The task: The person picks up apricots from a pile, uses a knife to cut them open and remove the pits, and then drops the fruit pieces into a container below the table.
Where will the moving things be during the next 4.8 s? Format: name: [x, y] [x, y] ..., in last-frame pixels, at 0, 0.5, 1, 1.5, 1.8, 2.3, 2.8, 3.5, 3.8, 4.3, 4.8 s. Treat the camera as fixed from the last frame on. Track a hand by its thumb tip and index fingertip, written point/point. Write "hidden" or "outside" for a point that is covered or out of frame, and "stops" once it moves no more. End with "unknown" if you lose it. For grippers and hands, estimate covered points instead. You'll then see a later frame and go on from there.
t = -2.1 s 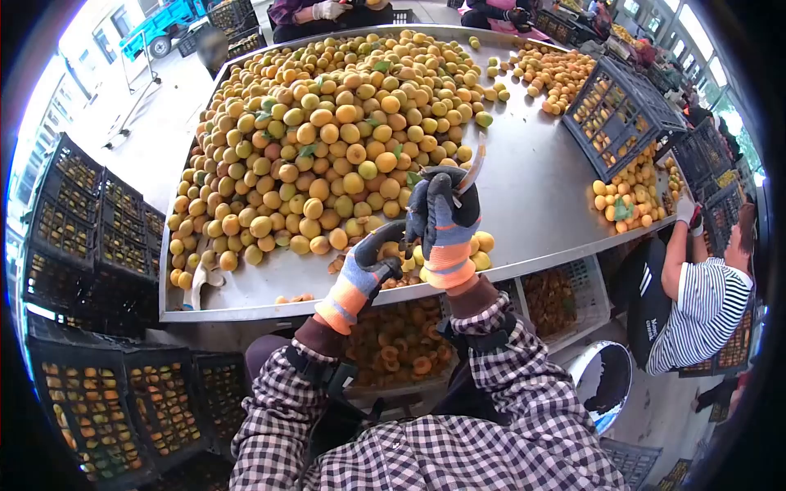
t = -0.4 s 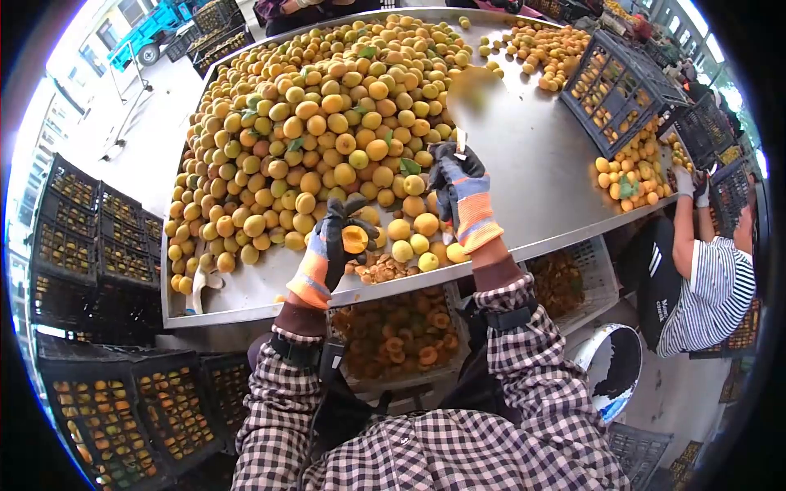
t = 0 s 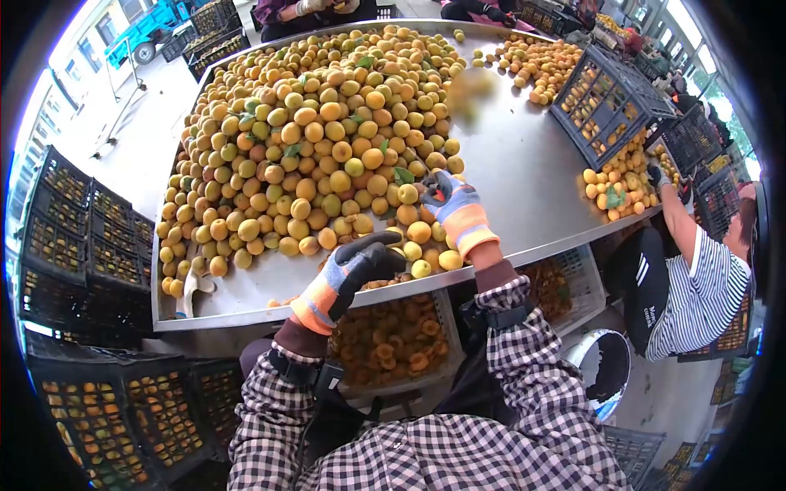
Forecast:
curved knife: [438, 188] [397, 175] [372, 224] [367, 230] [367, 228] [368, 235] [367, 231] [364, 229] [362, 228] [364, 226] [361, 219]
yellow-green apricot: hidden [390, 196] [340, 226] [340, 228] [340, 227] [344, 228] [344, 224] [346, 221] [346, 229] [349, 223] [348, 212]
left hand: [382, 250]/[401, 243] [368, 245]/[361, 212] [354, 242]/[341, 206] [354, 246]/[343, 210] [353, 244]/[344, 209] [357, 246]/[348, 209] [350, 227]/[349, 206] [347, 225]/[353, 212] [355, 238]/[351, 211] [359, 237]/[354, 214] [350, 216]/[365, 209]
right hand: [423, 199]/[432, 179] [384, 204]/[395, 182] [379, 242]/[376, 226] [377, 252]/[377, 240] [378, 251]/[378, 240] [371, 261]/[366, 245] [376, 256]/[368, 243] [358, 251]/[357, 240] [368, 257]/[360, 245] [364, 254]/[361, 243] [367, 243]/[368, 227]

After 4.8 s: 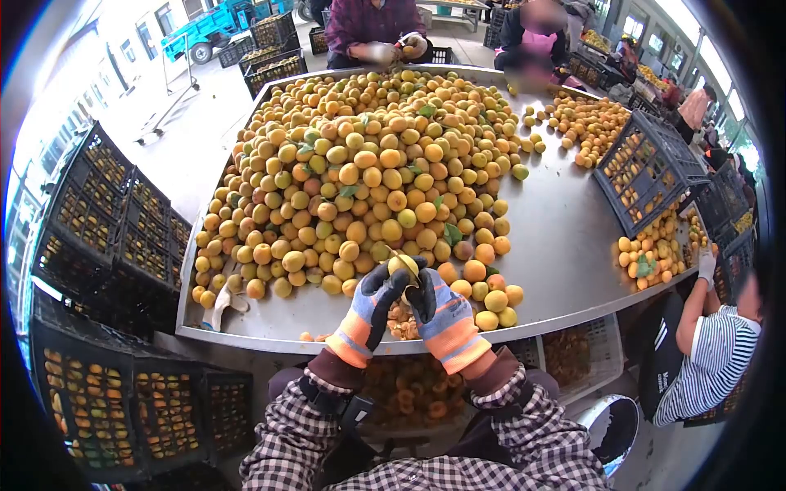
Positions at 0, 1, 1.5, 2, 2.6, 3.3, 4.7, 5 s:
curved knife: [411, 274] [423, 272] [421, 332] [520, 242] [506, 234] [510, 212] [429, 277] [428, 270]
yellow-green apricot: [403, 268] [414, 265] [385, 276] [429, 308] [438, 306] [411, 284] hidden hidden
left hand: [405, 273]/[418, 266] [401, 285]/[404, 262] [392, 285]/[393, 251] [441, 319]/[444, 289] [447, 320]/[453, 292] [419, 294]/[410, 274] [405, 304]/[399, 271] [413, 309]/[412, 274]
right hand: [414, 298]/[417, 282] [411, 294]/[419, 264] [432, 351]/[413, 321] [493, 245]/[481, 236] [473, 243]/[468, 239] [500, 217]/[490, 221] [432, 304]/[430, 286] [416, 299]/[422, 287]

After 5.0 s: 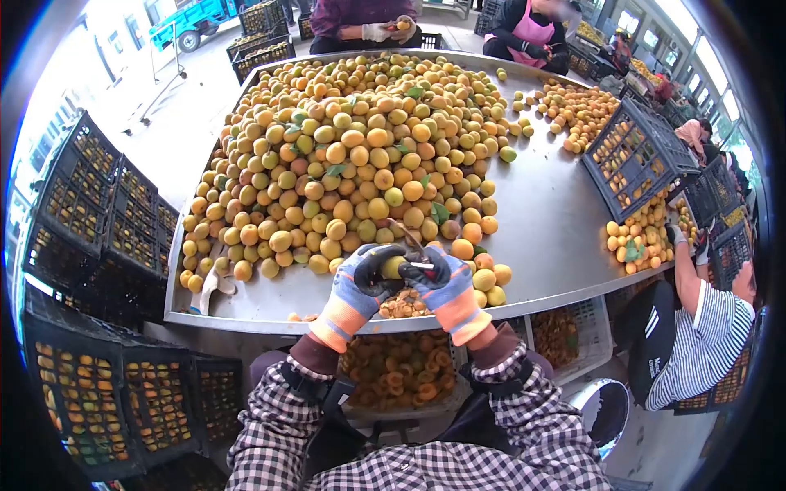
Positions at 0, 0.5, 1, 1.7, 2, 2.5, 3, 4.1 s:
curved knife: [415, 245] [424, 239] [408, 264] [401, 269] [405, 269] [394, 271] [398, 263] [401, 253]
yellow-green apricot: [394, 268] [389, 261] [377, 254] [380, 262] [380, 260] [378, 256] [383, 255] [392, 248]
left hand: [401, 286]/[399, 250] [390, 273]/[389, 243] [383, 273]/[381, 238] [386, 280]/[389, 247] [390, 277]/[392, 247] [382, 267]/[385, 243] [384, 260]/[391, 242] [385, 244]/[403, 240]
right hand: [404, 275]/[410, 263] [404, 272]/[411, 252] [409, 287]/[413, 279] [401, 293]/[399, 283] [408, 291]/[405, 273] [390, 295]/[389, 277] [396, 290]/[390, 278] [402, 273]/[408, 244]

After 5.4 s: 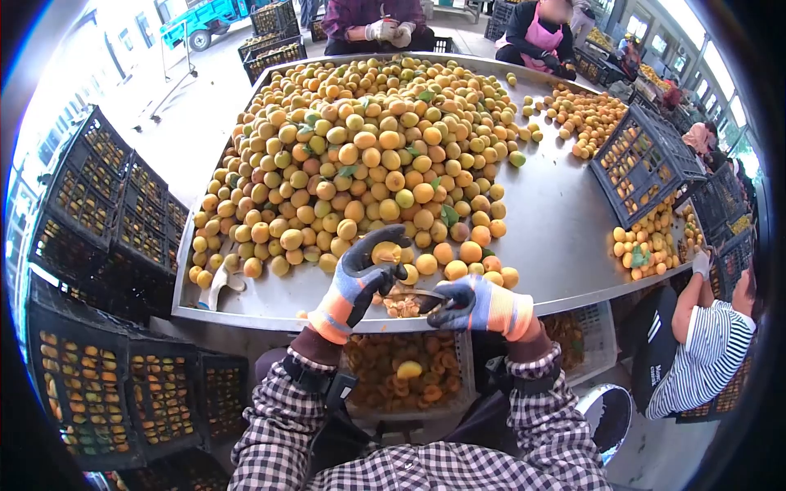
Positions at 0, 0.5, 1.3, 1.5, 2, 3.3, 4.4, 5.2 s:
curved knife: [424, 293] [518, 220] [479, 226] [487, 219] [499, 217] [501, 204] [447, 242] [457, 242]
yellow-green apricot: [387, 254] [428, 283] [428, 285] [429, 283] [433, 283] [400, 273] hidden hidden
left hand: [394, 264]/[396, 230] [437, 296]/[442, 272] [438, 300]/[441, 272] [440, 297]/[440, 268] [436, 292]/[439, 269] [392, 242]/[418, 267] [429, 284]/[434, 269] [431, 280]/[424, 240]
right hand: [434, 323]/[427, 306] [498, 219]/[478, 213] [452, 237]/[451, 223] [460, 228]/[455, 217] [490, 212]/[473, 219] [492, 203]/[479, 214] [454, 270]/[457, 250] [433, 270]/[440, 250]

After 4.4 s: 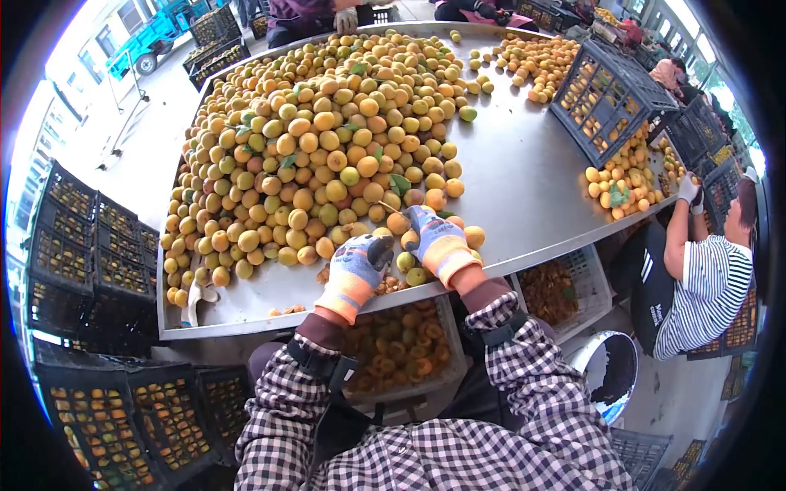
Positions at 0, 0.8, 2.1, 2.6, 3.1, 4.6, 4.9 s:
curved knife: [398, 212] [399, 211] [356, 251] [345, 255] [345, 239] [343, 227] [344, 222]
orange apricot: hidden [366, 233] [327, 255] [320, 254] [324, 240] [345, 237] [345, 233]
left hand: [386, 259]/[388, 242] [381, 255]/[367, 215] [348, 273]/[339, 234] [331, 267]/[330, 230] [324, 245]/[340, 227] [333, 229]/[358, 222] [349, 241]/[362, 239]
right hand: [411, 239]/[410, 218] [379, 245]/[383, 223] [380, 268]/[369, 249] [359, 275]/[350, 258] [355, 267]/[350, 249] [356, 257]/[364, 247] [362, 263]/[365, 245]

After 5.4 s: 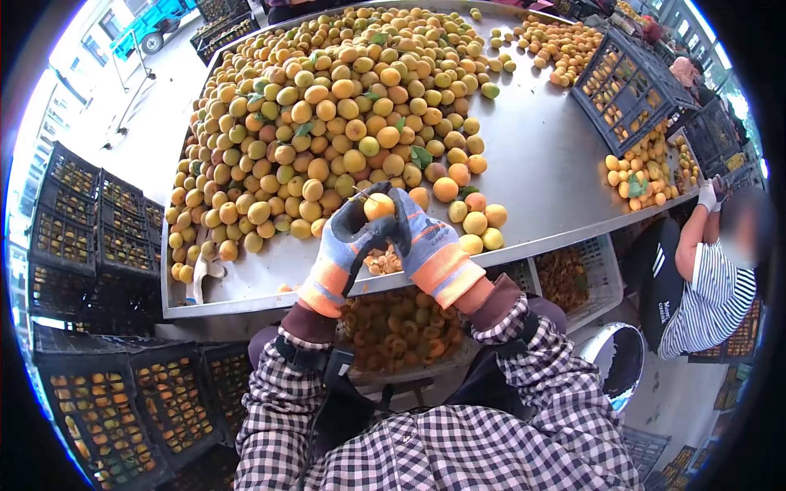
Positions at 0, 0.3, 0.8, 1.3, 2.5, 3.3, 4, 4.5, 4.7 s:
curved knife: [386, 196] [375, 207] [387, 262] [496, 158] [480, 127] [503, 136] [468, 155] [407, 210] [402, 213]
orange apricot: [378, 207] [370, 207] [344, 214] [408, 244] [371, 244] hidden hidden hidden hidden
yellow apricot: hidden hidden hidden hidden hidden hidden [409, 206] [380, 203] [376, 208]
left hand: [388, 222]/[384, 193] [376, 213]/[377, 189] [346, 217]/[356, 188] [418, 254]/[423, 231] [374, 217]/[383, 236] [458, 245]/[477, 237] [408, 225]/[412, 195] [388, 219]/[388, 186] [384, 227]/[381, 188]
right hand: [394, 231]/[397, 191] [378, 239]/[378, 200] [401, 278]/[379, 247] [462, 162]/[448, 155] [467, 135]/[457, 135] [485, 151]/[484, 149] [463, 181]/[457, 177] [420, 238]/[417, 222] [414, 239]/[411, 224]

